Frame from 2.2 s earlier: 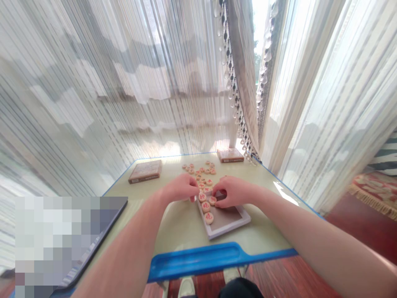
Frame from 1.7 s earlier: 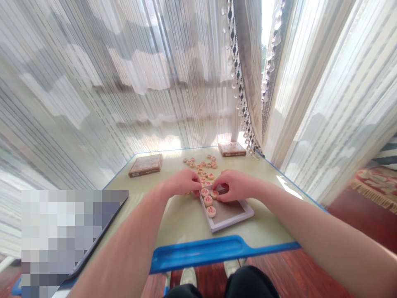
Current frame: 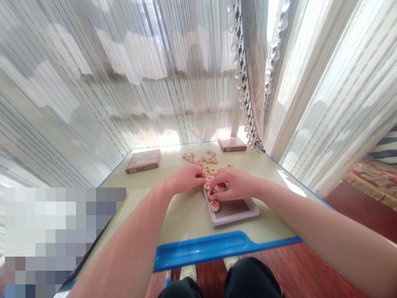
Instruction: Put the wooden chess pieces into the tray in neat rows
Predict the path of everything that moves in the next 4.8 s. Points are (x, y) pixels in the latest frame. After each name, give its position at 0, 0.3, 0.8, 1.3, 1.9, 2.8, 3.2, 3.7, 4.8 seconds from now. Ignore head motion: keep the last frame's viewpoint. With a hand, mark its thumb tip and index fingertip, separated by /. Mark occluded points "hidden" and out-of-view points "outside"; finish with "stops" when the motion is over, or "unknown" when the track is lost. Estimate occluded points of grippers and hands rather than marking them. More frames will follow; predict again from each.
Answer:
shallow white square tray: (231, 205) (232, 204) (226, 200) (224, 199) stops
round wooden chess piece: (219, 190) (218, 189) (217, 188) (223, 171) hidden hidden hidden hidden hidden
left hand: (206, 181)/(202, 187) (207, 182)/(203, 187) (205, 179)/(201, 183) (203, 179)/(201, 184) (187, 163)/(193, 163) (187, 170)/(196, 170) (197, 172)/(197, 171) (207, 170)/(207, 174) (203, 157)/(207, 171)
right hand: (214, 197)/(211, 196) (217, 190)/(212, 189) (220, 190)/(218, 187) (221, 174)/(221, 172) (220, 165)/(222, 165) (216, 170)/(213, 178) (231, 161)/(226, 160) (234, 173)/(232, 172) (215, 168)/(212, 173)

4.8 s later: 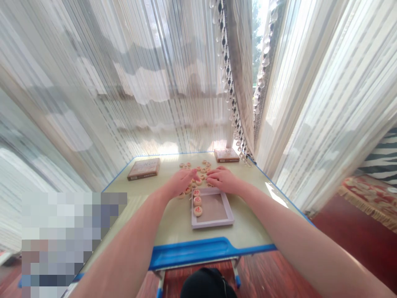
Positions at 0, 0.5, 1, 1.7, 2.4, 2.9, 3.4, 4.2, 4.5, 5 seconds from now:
round wooden chess piece: hidden hidden hidden hidden (208, 183) (207, 189) (207, 203) (198, 211) hidden hidden
left hand: (196, 168)/(200, 180) (199, 180)/(196, 188) (193, 189)/(192, 192) (192, 190)/(190, 192) (189, 189)/(188, 191) (192, 193)/(187, 192) (190, 192)/(186, 193) stops
right hand: (208, 178)/(205, 182) (213, 176)/(209, 177) (217, 177)/(215, 177) (212, 177)/(210, 174) (208, 186)/(205, 184) (209, 192)/(206, 191) (209, 206)/(206, 206) (201, 209)/(197, 207) (199, 212)/(196, 209) (207, 211)/(204, 202)

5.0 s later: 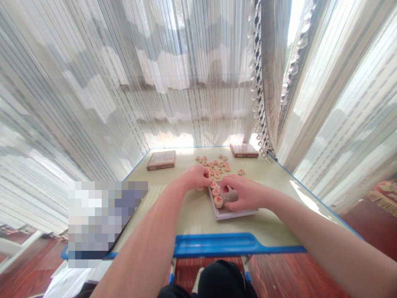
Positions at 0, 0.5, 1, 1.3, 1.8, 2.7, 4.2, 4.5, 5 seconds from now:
shallow white square tray: (233, 202) (231, 202) (232, 200) (230, 197) (230, 198) (228, 198) (229, 198) (230, 199) (226, 192)
round wooden chess piece: hidden hidden hidden hidden hidden hidden (228, 191) (227, 191) (225, 182)
right hand: (228, 204)/(225, 195) (226, 200)/(225, 193) (231, 181)/(227, 183) (231, 167)/(227, 167) (223, 173)/(215, 176) (227, 169)/(224, 177) (232, 196)/(231, 198) (231, 193)/(228, 191) (224, 185)/(223, 184)

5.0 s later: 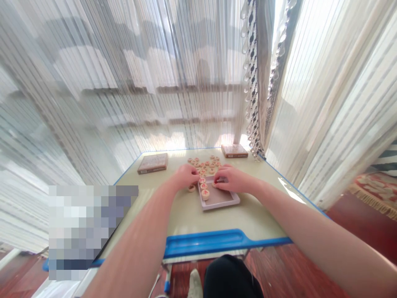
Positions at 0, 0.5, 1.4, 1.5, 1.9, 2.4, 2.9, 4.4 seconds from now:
round wooden chess piece: (216, 184) (220, 197) (213, 202) (213, 201) (212, 204) (209, 206) stops
right hand: (216, 186)/(215, 185) (225, 195)/(221, 197) (218, 203)/(216, 201) (219, 204)/(216, 198) (218, 206)/(216, 205) (215, 209)/(216, 203) (218, 192)/(220, 187) (215, 210)/(212, 211)

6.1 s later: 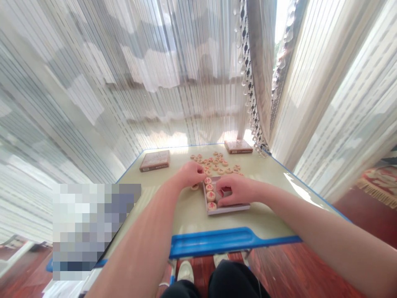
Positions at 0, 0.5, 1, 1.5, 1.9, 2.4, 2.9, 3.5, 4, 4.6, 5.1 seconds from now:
left hand: (202, 178)/(199, 181) (202, 178)/(199, 180) (202, 178)/(199, 181) (203, 178)/(199, 181) (203, 178)/(201, 181) (202, 178)/(199, 181) (200, 176)/(198, 179) (204, 167)/(204, 162) (199, 169)/(202, 167) (203, 171)/(205, 171) (197, 169)/(203, 170)
right hand: (220, 204)/(224, 198) (218, 197)/(221, 194) (221, 195)/(219, 193) (217, 195)/(214, 192) (219, 192)/(214, 193) (226, 176)/(223, 179) (238, 164)/(233, 165) (240, 165)/(240, 167) (241, 174)/(241, 172) (240, 169)/(238, 168) (239, 166)/(236, 165)

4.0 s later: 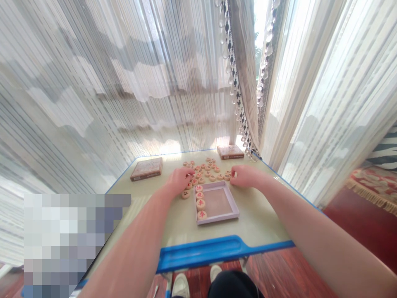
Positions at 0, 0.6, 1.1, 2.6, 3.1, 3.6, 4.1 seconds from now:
left hand: (191, 176)/(195, 174) (195, 178)/(197, 178) (189, 176)/(196, 176) (194, 176)/(196, 172) (199, 175)/(194, 172) (210, 180)/(203, 175) (211, 178)/(209, 172)
right hand: (233, 180)/(233, 177) (232, 175)/(231, 173) (231, 171)/(228, 170) (230, 171)/(227, 173) (221, 175)/(218, 177) (210, 174)/(209, 177) (211, 171)/(210, 174)

